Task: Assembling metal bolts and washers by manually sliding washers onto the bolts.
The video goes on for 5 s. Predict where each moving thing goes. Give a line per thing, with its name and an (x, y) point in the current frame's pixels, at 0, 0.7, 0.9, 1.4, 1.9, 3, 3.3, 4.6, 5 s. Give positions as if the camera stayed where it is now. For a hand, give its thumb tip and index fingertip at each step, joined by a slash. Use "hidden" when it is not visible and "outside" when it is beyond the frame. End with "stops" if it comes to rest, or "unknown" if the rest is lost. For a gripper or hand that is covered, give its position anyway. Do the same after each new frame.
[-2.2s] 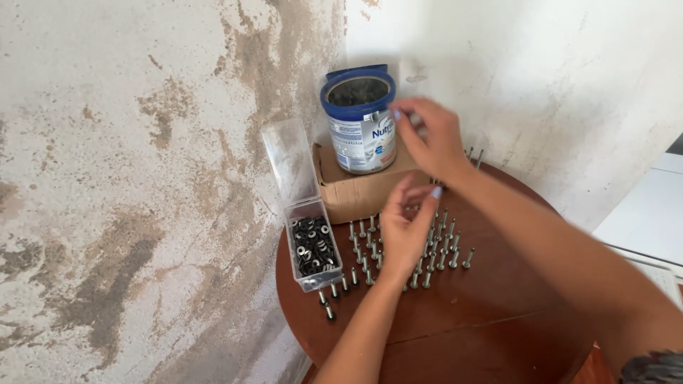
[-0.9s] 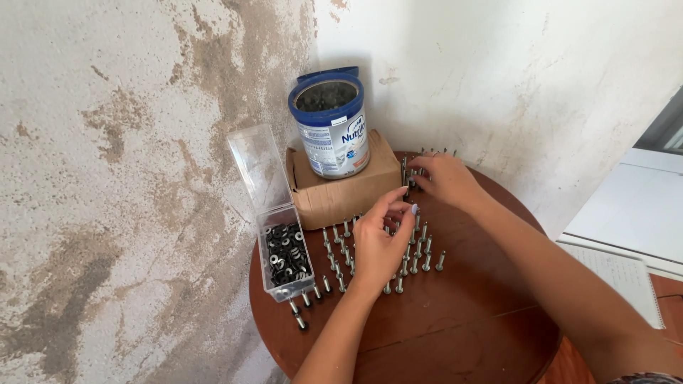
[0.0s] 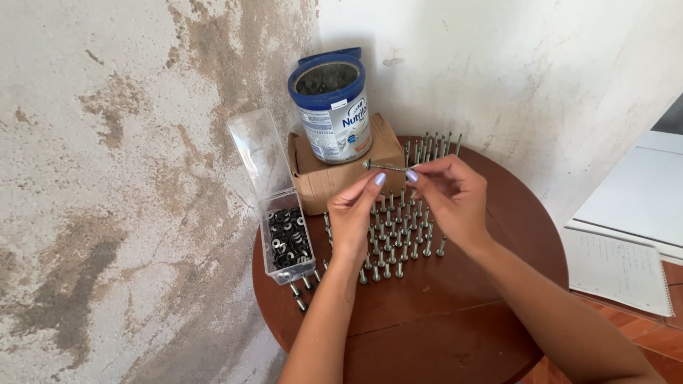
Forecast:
silver bolt with washer: (388, 166) (405, 190) (409, 194) (418, 200) (419, 200) (422, 201) (419, 200) (387, 199) (381, 195)
left hand: (382, 177)/(380, 168) (409, 191)/(405, 185) (413, 194)/(412, 185) (417, 200)/(421, 191) (418, 200)/(424, 191) (422, 204)/(428, 196) (423, 199)/(424, 189) (402, 188)/(396, 179) (392, 183)/(386, 176)
right hand: (414, 176)/(415, 170) (399, 196)/(400, 185) (412, 191)/(401, 187) (417, 190)/(408, 189) (414, 190)/(413, 191) (421, 187)/(413, 184) (412, 189)/(407, 188) (389, 216)/(389, 209) (390, 209)/(392, 202)

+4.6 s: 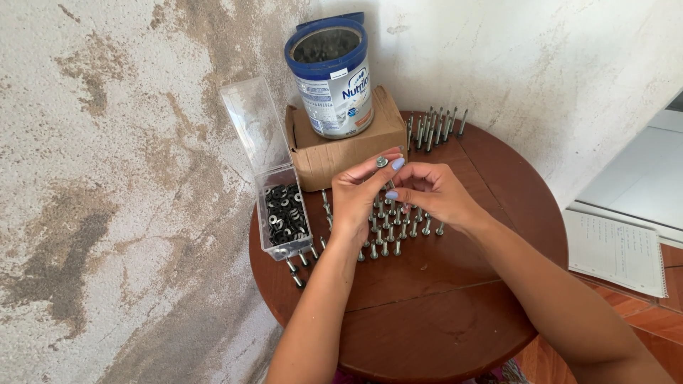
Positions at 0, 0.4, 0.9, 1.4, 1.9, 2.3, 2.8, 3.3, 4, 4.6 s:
silver bolt with washer: (387, 176) (382, 171) (395, 140) hidden hidden hidden hidden hidden hidden hidden
silver bolt with washer: hidden hidden hidden hidden hidden (433, 144) (401, 126) (383, 166) (387, 164) (406, 176)
left hand: (404, 164)/(398, 154) (394, 158)/(387, 151) (388, 149)/(386, 146) (382, 152)/(385, 146) (387, 154)/(387, 148) (388, 154)/(390, 149) (377, 153)/(387, 157) (390, 159)/(388, 152) (392, 157)/(390, 149) (415, 175)/(414, 162)
right hand: (389, 194)/(390, 186) (390, 186)/(393, 179) (384, 102)/(383, 97) (348, 34)/(347, 29) (428, 117)/(424, 110) (439, 144)/(432, 142) (411, 117)/(414, 116) (387, 179)/(379, 178) (390, 180)/(385, 177) (405, 172)/(402, 163)

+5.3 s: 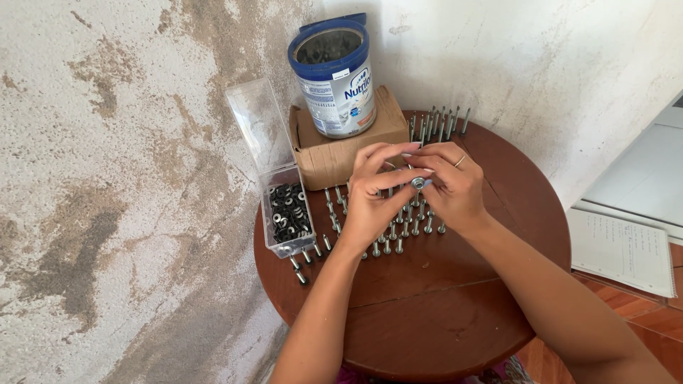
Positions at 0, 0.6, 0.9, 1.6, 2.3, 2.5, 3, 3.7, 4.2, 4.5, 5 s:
silver bolt with washer: (415, 181) (391, 165) (387, 170) (391, 173) (383, 170) (385, 173) (380, 168) (341, 52) hidden hidden hidden
left hand: (424, 181)/(428, 172) (408, 165)/(406, 158) (397, 163)/(397, 154) (399, 163)/(398, 153) (393, 158)/(391, 148) (396, 158)/(394, 148) (388, 152)/(387, 141) (388, 152)/(389, 142) (392, 155)/(395, 146) (403, 161)/(405, 151) (402, 161)/(404, 152)
right hand: (415, 162)/(409, 161) (388, 189)/(384, 182) (389, 185)/(381, 180) (387, 191)/(394, 184) (388, 187)/(383, 183) (385, 191)/(385, 184) (386, 187)/(385, 180) (352, 36)/(352, 43) (412, 82)/(414, 79) (454, 115)/(449, 110) (452, 131)/(447, 129)

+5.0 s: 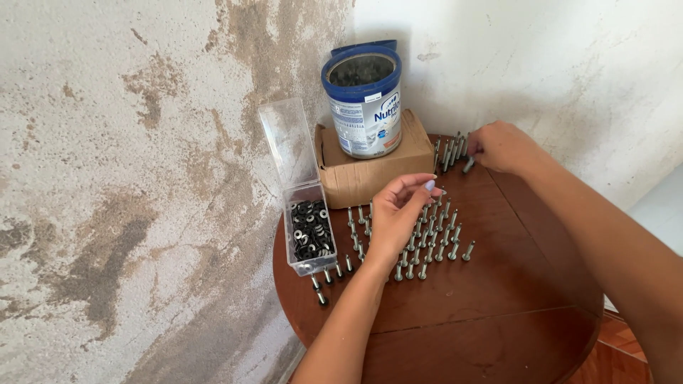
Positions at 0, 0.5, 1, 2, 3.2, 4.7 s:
silver bolt with washer: (471, 162) (410, 164) (413, 182) (434, 190) (415, 189) (409, 181)
left hand: (433, 185)/(434, 176) (406, 172)/(414, 160) (420, 179)/(416, 169) (439, 192)/(440, 177) (425, 180)/(419, 171) (416, 175)/(415, 166)
right hand: (477, 156)/(471, 154) (438, 171)/(433, 158) (414, 202)/(411, 186) (436, 186)/(430, 181) (410, 205)/(407, 201) (418, 195)/(415, 184)

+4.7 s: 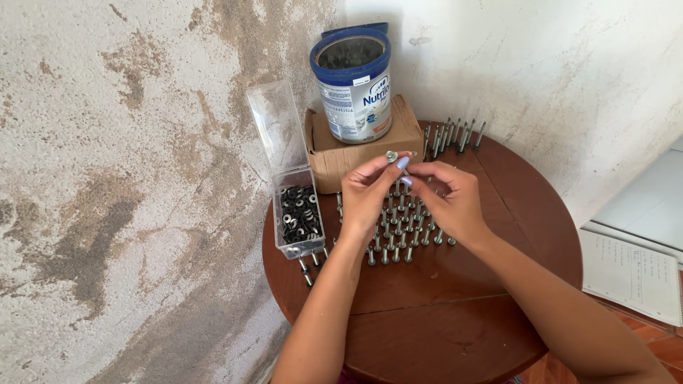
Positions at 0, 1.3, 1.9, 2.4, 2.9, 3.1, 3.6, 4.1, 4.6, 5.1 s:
silver bolt with washer: (399, 166) (408, 145) (364, 54) hidden hidden hidden hidden hidden hidden hidden
silver bolt with washer: (480, 133) (480, 133) (480, 133) (480, 133) (486, 137) (478, 140) (418, 153) (404, 170) (406, 170) (421, 173)
left hand: (405, 160)/(405, 151) (402, 156)/(383, 132) (406, 164)/(409, 157) (422, 172)/(423, 164) (423, 173)/(424, 165) (425, 173)/(424, 165) (421, 171)/(410, 160) (404, 161)/(406, 150) (410, 166)/(405, 150) (427, 181)/(423, 158)
right hand: (408, 180)/(405, 169) (413, 163)/(417, 157) (369, 46)/(366, 42) (478, 113)/(485, 90) (494, 131)/(491, 126) (489, 131)/(491, 125) (439, 131)/(437, 145) (403, 188)/(397, 190) (401, 187)/(397, 185) (414, 172)/(412, 168)

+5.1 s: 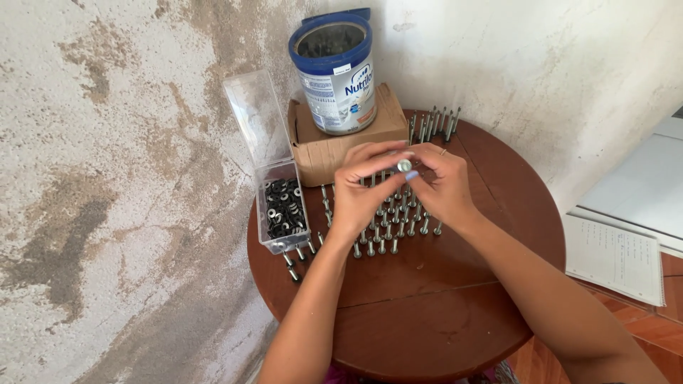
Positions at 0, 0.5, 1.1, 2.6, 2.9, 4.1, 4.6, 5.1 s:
silver bolt with washer: (404, 166) (405, 172) (387, 158) hidden hidden hidden hidden hidden
silver bolt with washer: hidden hidden hidden hidden hidden (382, 141) (381, 163) (403, 172)
left hand: (413, 173)/(408, 150) (417, 181)/(417, 162) (400, 160)/(396, 142) (385, 155)/(388, 147) (389, 155)/(391, 147) (396, 157)/(390, 145) (392, 157)/(387, 149) (408, 172)/(408, 157)
right hand: (401, 164)/(398, 160) (414, 155)/(401, 149) (404, 160)/(400, 155) (437, 86)/(445, 86) (474, 105)/(467, 98) (403, 136)/(409, 129) (385, 174)/(381, 166) (402, 169)/(395, 166)

